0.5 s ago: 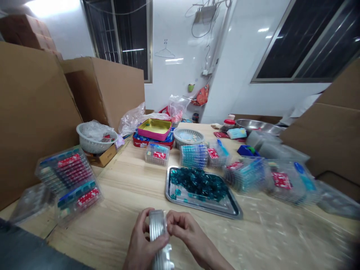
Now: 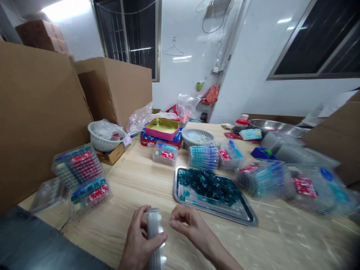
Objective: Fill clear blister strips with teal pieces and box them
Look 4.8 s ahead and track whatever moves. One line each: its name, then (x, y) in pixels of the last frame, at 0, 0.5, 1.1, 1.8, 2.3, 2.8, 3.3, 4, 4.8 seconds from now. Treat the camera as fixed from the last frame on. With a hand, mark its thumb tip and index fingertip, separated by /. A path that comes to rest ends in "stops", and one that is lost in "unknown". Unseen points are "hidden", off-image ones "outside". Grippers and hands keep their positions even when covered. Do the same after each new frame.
stack of clear blister strips: (155, 239) (161, 240) (227, 237) (313, 255) (311, 257) (310, 256) (310, 256) (302, 252) (305, 255)
left hand: (163, 232)/(150, 208) (166, 237)/(155, 210) (239, 229)/(210, 200) (336, 247)/(275, 207) (336, 252)/(278, 212) unknown
right hand: (169, 220)/(174, 225) (165, 223)/(167, 227) (255, 233)/(255, 235) (350, 232)/(346, 235) (356, 251)/(341, 247) outside (342, 237)/(331, 238) outside (333, 235)/(321, 235)

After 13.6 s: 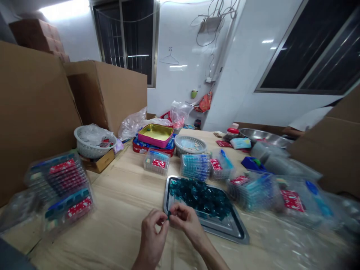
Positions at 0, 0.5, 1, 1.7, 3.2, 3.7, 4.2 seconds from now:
small teal piece: (169, 218) (168, 225) (167, 234) (162, 224) hidden (163, 225) (163, 225)
left hand: (166, 220)/(169, 224) (165, 229)/(166, 232) (163, 234)/(163, 236) (154, 220)/(158, 221) (163, 231)/(162, 225) (156, 229)/(160, 233) (157, 226)/(158, 231)
right hand: (169, 217)/(171, 213) (169, 229)/(172, 226) (169, 238)/(170, 230) (168, 223)/(165, 226) (164, 234)/(167, 232) (170, 230)/(165, 235) (183, 198)/(178, 199)

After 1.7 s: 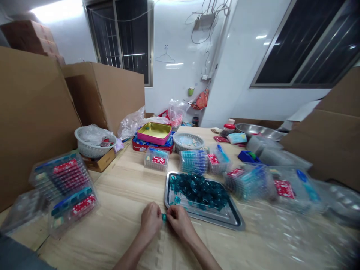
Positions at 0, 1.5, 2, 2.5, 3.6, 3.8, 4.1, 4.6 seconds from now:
small teal piece: hidden hidden hidden hidden (163, 235) (163, 232) stops
left hand: (156, 214)/(160, 214) (165, 222)/(164, 217) (158, 222)/(162, 225) (159, 218)/(161, 223) (159, 236)/(161, 235) (158, 233)/(162, 232) (163, 227)/(164, 227) (164, 230)/(164, 231)
right hand: (170, 215)/(167, 219) (166, 224)/(169, 223) (171, 221)/(167, 226) (183, 191)/(179, 193) (163, 238)/(166, 238) (168, 235)/(166, 237) (168, 228)/(166, 231) (170, 226)/(165, 231)

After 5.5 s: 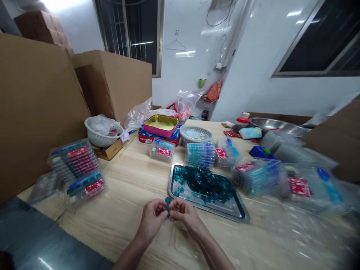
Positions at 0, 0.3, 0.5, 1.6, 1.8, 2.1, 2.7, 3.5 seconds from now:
small teal piece: (168, 211) (166, 218) (165, 223) (163, 222) (162, 221) (163, 221) (163, 223) hidden
left hand: (167, 213)/(168, 206) (165, 223)/(166, 214) (164, 224)/(163, 216) (157, 218)/(163, 220) (156, 218)/(162, 217) (159, 223)/(163, 224) (162, 220)/(163, 220) (161, 223)/(159, 215)
right hand: (168, 213)/(171, 209) (167, 223)/(169, 215) (164, 224)/(167, 217) (170, 222)/(164, 221) (169, 222)/(163, 223) (167, 224)/(161, 226) (178, 175)/(176, 175) (161, 223)/(166, 218)

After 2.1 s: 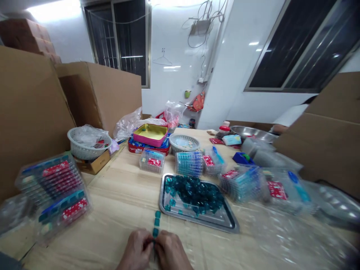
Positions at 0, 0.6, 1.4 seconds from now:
left hand: (149, 244)/(155, 246) (153, 241)/(154, 241) (151, 247)/(149, 236)
right hand: (159, 245)/(153, 248) (169, 186)/(168, 187) (152, 246)/(157, 239)

